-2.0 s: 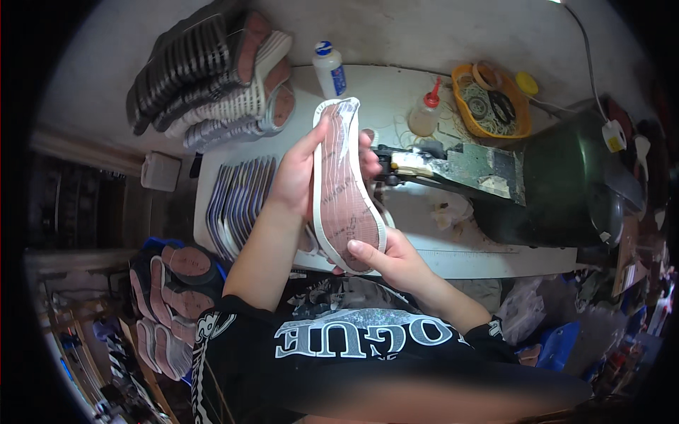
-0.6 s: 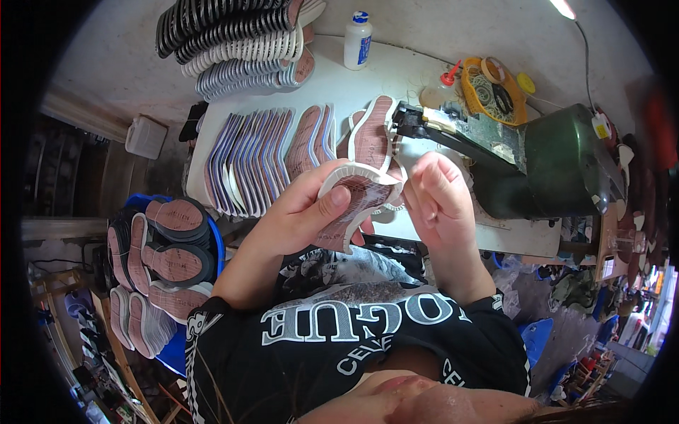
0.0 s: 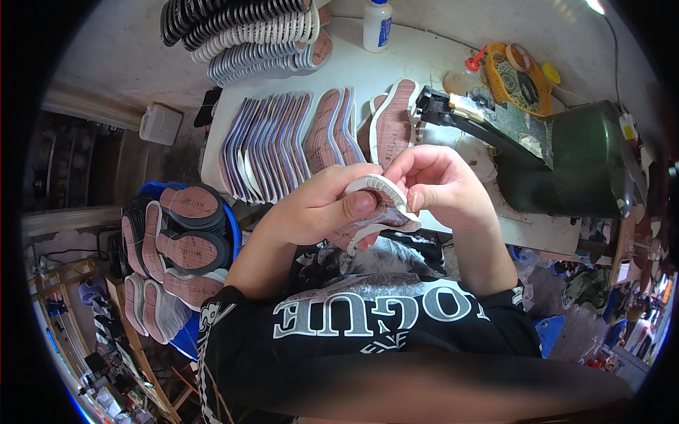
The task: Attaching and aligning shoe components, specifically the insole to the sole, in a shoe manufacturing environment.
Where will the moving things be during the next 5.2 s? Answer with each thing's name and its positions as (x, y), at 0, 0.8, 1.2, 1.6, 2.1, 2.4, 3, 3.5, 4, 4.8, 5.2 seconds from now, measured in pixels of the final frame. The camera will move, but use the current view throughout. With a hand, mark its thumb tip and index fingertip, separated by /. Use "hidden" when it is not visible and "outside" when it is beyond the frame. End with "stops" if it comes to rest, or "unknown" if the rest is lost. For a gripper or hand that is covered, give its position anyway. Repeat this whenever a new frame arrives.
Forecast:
pink insole with white wrapped edge: (371, 215) (371, 186) (376, 205) (373, 208) (365, 212) (366, 215) (360, 192) (361, 209) (364, 206) (366, 203) (367, 200)
left hand: (372, 199)/(394, 205) (391, 188)/(387, 179) (396, 202)/(386, 206) (395, 210)/(387, 212) (391, 190)/(384, 194) (384, 192)/(382, 195) (380, 166)/(375, 172) (382, 174)/(379, 178) (386, 164)/(380, 167) (387, 163)/(379, 161) (346, 148)/(388, 160)
right hand: (409, 201)/(386, 179) (413, 188)/(416, 184) (418, 202)/(409, 202) (404, 216)/(399, 211) (405, 199)/(408, 199) (405, 198)/(394, 200) (393, 180)/(389, 177) (402, 186)/(387, 186) (398, 191)/(403, 190) (390, 193)/(395, 188) (392, 190)/(399, 190)

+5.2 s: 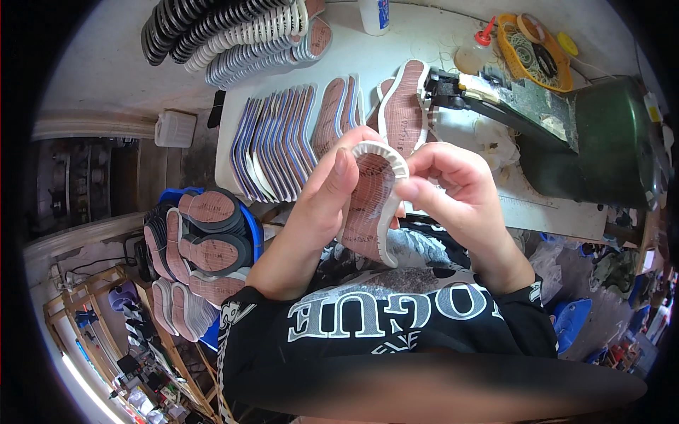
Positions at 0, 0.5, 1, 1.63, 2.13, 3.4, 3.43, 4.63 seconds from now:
pink insole with white wrapped edge: (370, 204) (386, 172) (395, 187) (433, 159) (351, 112) (343, 90) (343, 90) (309, 100)
left hand: (335, 155)/(393, 156) (380, 137)/(399, 139) (404, 142)/(424, 165) (415, 147)/(446, 115) (371, 142)/(399, 100) (324, 102)/(364, 107) (324, 102)/(364, 107) (315, 112)/(323, 98)
right hand: (397, 190)/(406, 189) (442, 140)/(436, 146) (432, 146)/(428, 165) (463, 153)/(461, 137) (403, 204)/(393, 193) (385, 187)/(385, 174) (388, 181)/(389, 167) (380, 197)/(371, 158)

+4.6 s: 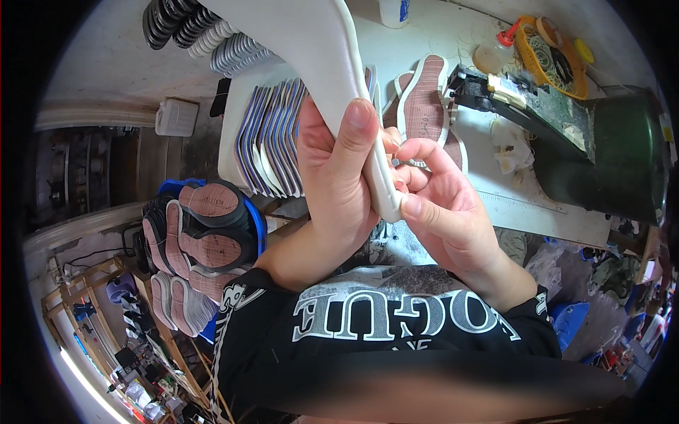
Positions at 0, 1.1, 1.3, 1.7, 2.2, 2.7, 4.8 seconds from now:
pink insole with white wrapped edge: (337, 90) (330, 91) (337, 89) (328, 100) (328, 91) (299, 83) (389, 106)
left hand: (347, 104)/(351, 88) (317, 100)/(357, 93) (321, 100)/(362, 91) (316, 119)/(355, 102) (313, 115)/(350, 98) (341, 114)/(324, 93) (410, 201)/(421, 86)
right hand: (411, 203)/(400, 159) (402, 220)/(419, 181) (400, 216)/(408, 170) (400, 217)/(403, 185) (391, 212)/(388, 173) (427, 152)/(416, 148) (454, 88)/(415, 41)

